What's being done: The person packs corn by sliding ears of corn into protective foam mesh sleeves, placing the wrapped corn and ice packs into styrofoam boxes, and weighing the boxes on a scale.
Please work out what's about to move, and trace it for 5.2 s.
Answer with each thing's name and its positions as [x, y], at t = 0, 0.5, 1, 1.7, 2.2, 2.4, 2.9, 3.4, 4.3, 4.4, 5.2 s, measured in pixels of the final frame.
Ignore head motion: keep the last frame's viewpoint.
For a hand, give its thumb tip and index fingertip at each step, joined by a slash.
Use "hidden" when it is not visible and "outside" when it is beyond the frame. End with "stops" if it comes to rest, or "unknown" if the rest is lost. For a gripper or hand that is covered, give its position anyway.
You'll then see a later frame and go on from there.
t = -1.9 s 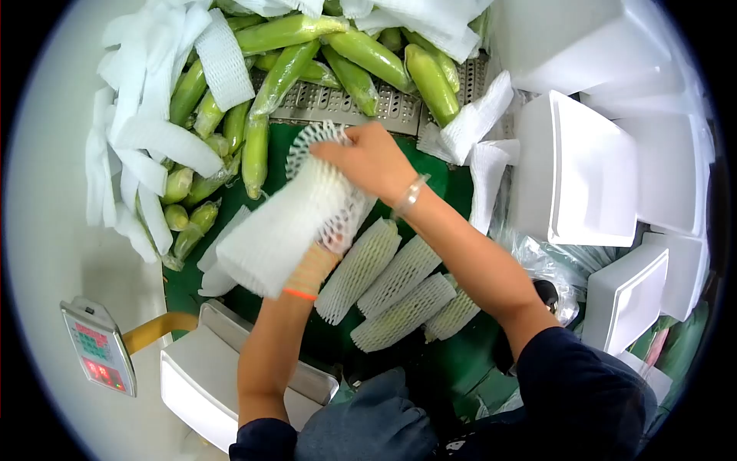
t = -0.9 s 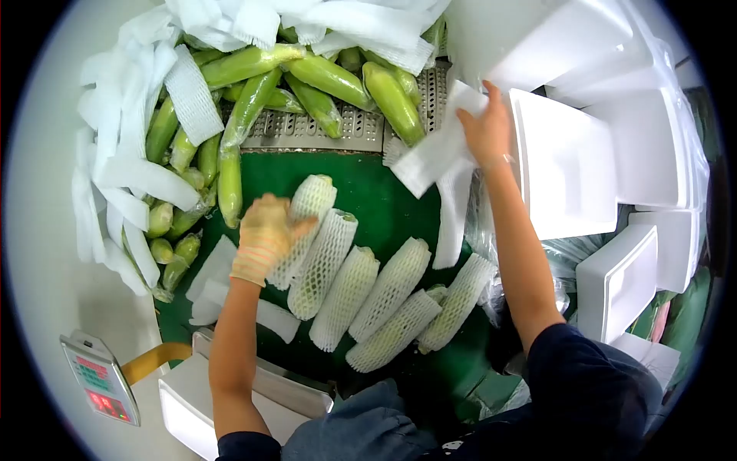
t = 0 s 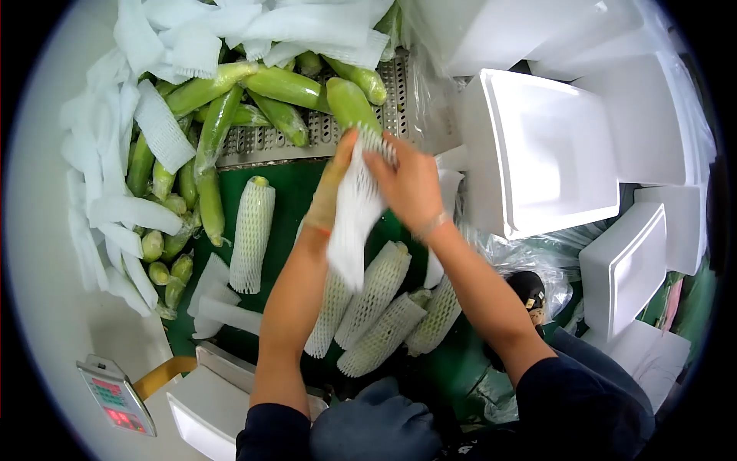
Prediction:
corn ear in white mesh sleeve: [252, 235] [252, 235] [252, 235] [252, 235] [252, 235] [244, 230] [182, 349] outside [236, 447] stops
corn ear in white mesh sleeve: [279, 276] [279, 276] [279, 276] [279, 276] [265, 279] [269, 241] [197, 360] [234, 457] [237, 429] [237, 429] hidden
corn ear in white mesh sleeve: [327, 317] [327, 317] [327, 317] [327, 317] [327, 317] [327, 317] [327, 317] [327, 317] [322, 299] [324, 296] [346, 308]
corn ear in white mesh sleeve: [382, 334] [382, 334] [382, 334] [382, 334] [382, 334] [382, 334] [382, 334] [382, 334] [378, 326] [383, 333] [393, 355]
corn ear in white mesh sleeve: [436, 318] [436, 318] [436, 318] [436, 318] [436, 318] [436, 318] [436, 318] [436, 318] [436, 318] [436, 318] [393, 329]
green corn ear: [356, 118] [321, 194] [328, 178] [299, 162] [215, 239] [220, 241] [178, 365] outside [230, 447] [230, 447] hidden
white foam mesh sleeve: [358, 207] [342, 305] [350, 199] [294, 170] [212, 243] [215, 245] [174, 378] outside [230, 447] [230, 447] hidden
left hand: [343, 135]/[374, 135] [313, 229]/[348, 220] [316, 188]/[317, 178] [267, 153]/[281, 146] [218, 245]/[215, 233] [216, 252]/[222, 246] [149, 370]/[154, 355] outside/[205, 457] [339, 320]/[304, 294] [338, 315]/[303, 287] [344, 307]/[361, 298]
right hand: [370, 160]/[388, 146] [355, 264]/[363, 228] [343, 161]/[339, 167] [304, 157]/[298, 172] [263, 278]/[290, 247] [267, 226]/[281, 216] [174, 320]/[177, 313] [203, 458]/[208, 429] [355, 336]/[395, 327] [367, 351]/[395, 332] [387, 324]/[383, 302]

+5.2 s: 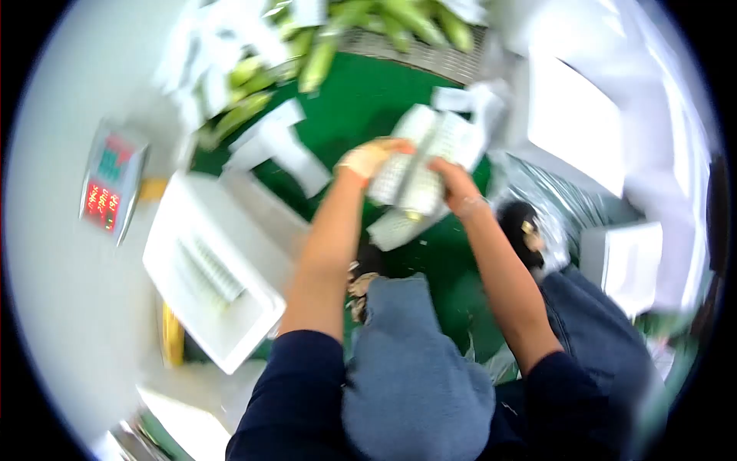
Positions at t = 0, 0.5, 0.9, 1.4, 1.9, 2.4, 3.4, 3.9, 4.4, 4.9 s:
corn ear in white mesh sleeve: [400, 152] [169, 295] [164, 281] [176, 283] stops
corn ear in white mesh sleeve: [421, 156] [278, 224] [183, 276] [187, 268] stops
corn ear in white mesh sleeve: [438, 167] [186, 268] [184, 259] [194, 248] stops
green corn ear: [317, 65] [317, 65] [317, 65] [317, 65] [317, 65] [317, 65] [317, 65] [316, 69] [367, 131] [359, 137]
white foam mesh sleeve: [488, 113] [488, 113] [488, 113] [488, 113] [488, 113] [488, 113] [358, 110] [318, 63] [334, 164] [356, 131]
left hand: [400, 147]/[415, 148] [146, 294]/[160, 280] [158, 269]/[132, 269] [174, 261]/[150, 258] [169, 327]/[145, 320] [154, 235]/[136, 223] [342, 53]/[348, 49] [311, 63]/[305, 58] [358, 123]/[368, 123] [367, 157]/[368, 169]
right hand: [432, 166]/[430, 160] [173, 282]/[180, 263] [171, 258]/[156, 236] [356, 247]/[340, 223] [425, 241]/[410, 217] [422, 247]/[409, 222] [360, 46]/[360, 41] [331, 63]/[327, 66] [371, 107]/[375, 120] [381, 143]/[378, 126]

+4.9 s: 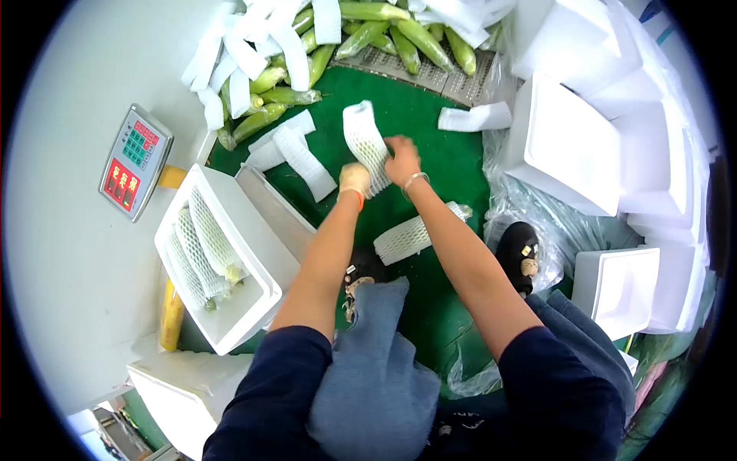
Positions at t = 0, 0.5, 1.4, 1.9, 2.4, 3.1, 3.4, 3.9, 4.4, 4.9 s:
corn ear in white mesh sleeve: [184, 271] [184, 271] [184, 271] [184, 271] [184, 271] [184, 271] [184, 271] [184, 271] [183, 263] [209, 319]
corn ear in white mesh sleeve: [199, 254] [199, 254] [199, 254] [199, 254] [199, 254] [199, 254] [199, 254] [199, 254] [196, 247] [305, 362]
corn ear in white mesh sleeve: [215, 236] [215, 236] [215, 236] [215, 236] [215, 236] [215, 236] [215, 236] [215, 236] [212, 229] [432, 390]
green corn ear: [367, 150] [374, 153] [229, 310] [229, 310] [229, 310] hidden hidden hidden hidden hidden
white foam mesh sleeve: [365, 144] [372, 148] [229, 310] [229, 310] [229, 310] hidden hidden hidden hidden hidden
small white styrofoam box: [227, 256] [227, 256] [227, 256] [227, 256] [227, 256] [227, 256] [227, 256] [227, 256] [231, 255] [353, 281]
white and blue ice pack: hidden hidden [177, 398] [200, 377] [135, 400] [201, 318] [211, 307] [225, 310] [233, 295] [313, 401]
left hand: [374, 169]/[373, 180] [385, 200]/[385, 206] [195, 421]/[197, 421] [209, 362]/[210, 361] [143, 418]/[130, 393] [223, 336]/[204, 310] [219, 322]/[201, 295] [224, 301]/[217, 279] [184, 290]/[183, 283] [188, 286]/[189, 285]
right hand: [386, 156]/[385, 141] [375, 148]/[378, 159] [233, 309]/[216, 289] [212, 321]/[207, 309] [238, 372]/[229, 351] [230, 323]/[216, 308] [233, 312]/[210, 278] [224, 299]/[220, 281] [259, 276]/[270, 241] outside/[459, 444]

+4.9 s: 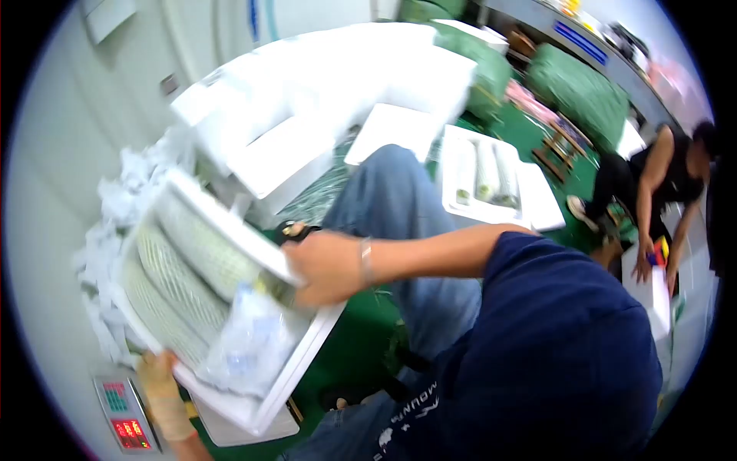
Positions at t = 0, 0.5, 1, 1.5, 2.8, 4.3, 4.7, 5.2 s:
corn ear in white mesh sleeve: [161, 317] [490, 70] [497, 119] stops
corn ear in white mesh sleeve: [182, 282] [517, 76] [513, 126] stops
corn ear in white mesh sleeve: [210, 248] [549, 88] [533, 134] stops
small white styrofoam box: [225, 302] [504, 123] [500, 162] [511, 144] stops
small white styrofoam box: [391, 136] [391, 136] [391, 136] [393, 144] [230, 426] stops
white and blue ice pack: [248, 342] [520, 133] [528, 161] stops
yellow roll of cling film: outside outside outside outside outside hidden [586, 435] [597, 374]
left hand: [167, 362]/[168, 361] [474, 74]/[461, 81] [468, 123]/[454, 125] [193, 419]/[186, 410] outside outside [623, 406]/[601, 442] [598, 366]/[591, 378]
right hand: [306, 296]/[305, 265] [570, 160]/[569, 160] [563, 168]/[568, 156] [374, 171]/[385, 159] [242, 382]/[227, 398] unknown

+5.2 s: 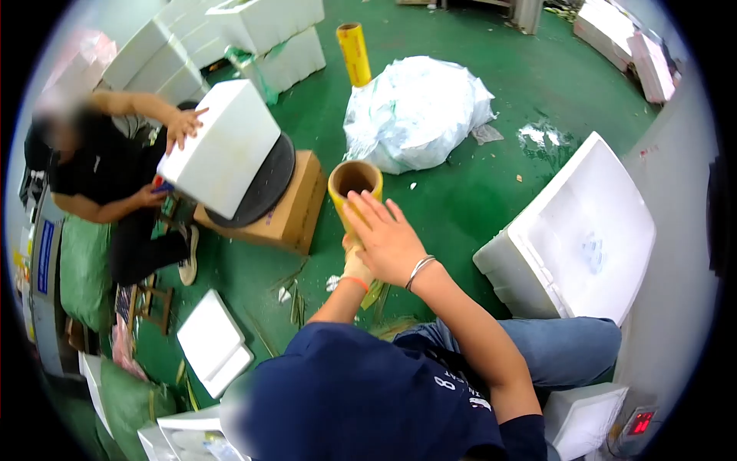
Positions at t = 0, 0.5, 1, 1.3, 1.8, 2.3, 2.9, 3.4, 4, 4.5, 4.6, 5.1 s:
left hand: [353, 227]/[370, 222] [431, 228]/[424, 216] [511, 278]/[517, 272] [534, 323]/[541, 321] [585, 383]/[589, 378] outside outside outside [432, 423]/[430, 408] [457, 460]/[450, 454] outside/[467, 460] outside
right hand: [363, 248]/[353, 205] [489, 337]/[493, 325] [534, 425]/[536, 413] [533, 426]/[536, 416] outside unknown

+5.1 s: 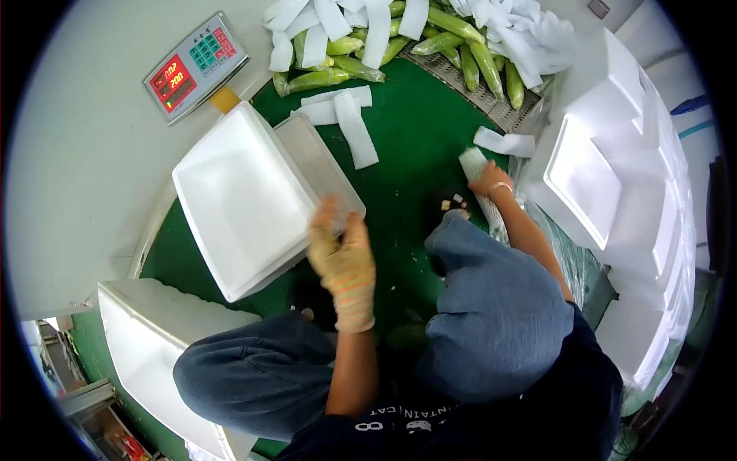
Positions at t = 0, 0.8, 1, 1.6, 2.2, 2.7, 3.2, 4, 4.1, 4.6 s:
corn ear in white mesh sleeve: [484, 184] [467, 147] [467, 147] [467, 147] [467, 147] [467, 147] [467, 147] [467, 147] [467, 147] hidden
white foam mesh sleeve: [356, 130] [372, 107] [404, 82] stops
white foam mesh sleeve: [319, 113] [373, 101] [441, 109] [390, 84] [373, 89] [320, 74] [415, 164] [374, 151] [410, 151] [383, 98]
white foam mesh sleeve: [337, 97] [376, 96] [446, 99] stops
green corn ear: [317, 80] [317, 80] [317, 80] [317, 80] [317, 80] [320, 81] [399, 138] [350, 126] [356, 132] hidden
left hand: [347, 218]/[326, 206] [381, 127]/[370, 118] [381, 114]/[365, 114] [375, 69]/[376, 68] [341, 75]/[340, 77] [329, 86]/[321, 84] [387, 142]/[374, 148] [357, 130]/[352, 143] [380, 147]/[374, 154] [362, 115]/[366, 119]
right hand: [470, 187]/[491, 167] [392, 105]/[387, 92] [444, 105]/[437, 81] [389, 52]/[392, 51] [342, 72]/[344, 73] [334, 77]/[339, 79] [400, 173]/[396, 164] [375, 135]/[375, 137] [392, 152]/[388, 149] [381, 92]/[377, 101]

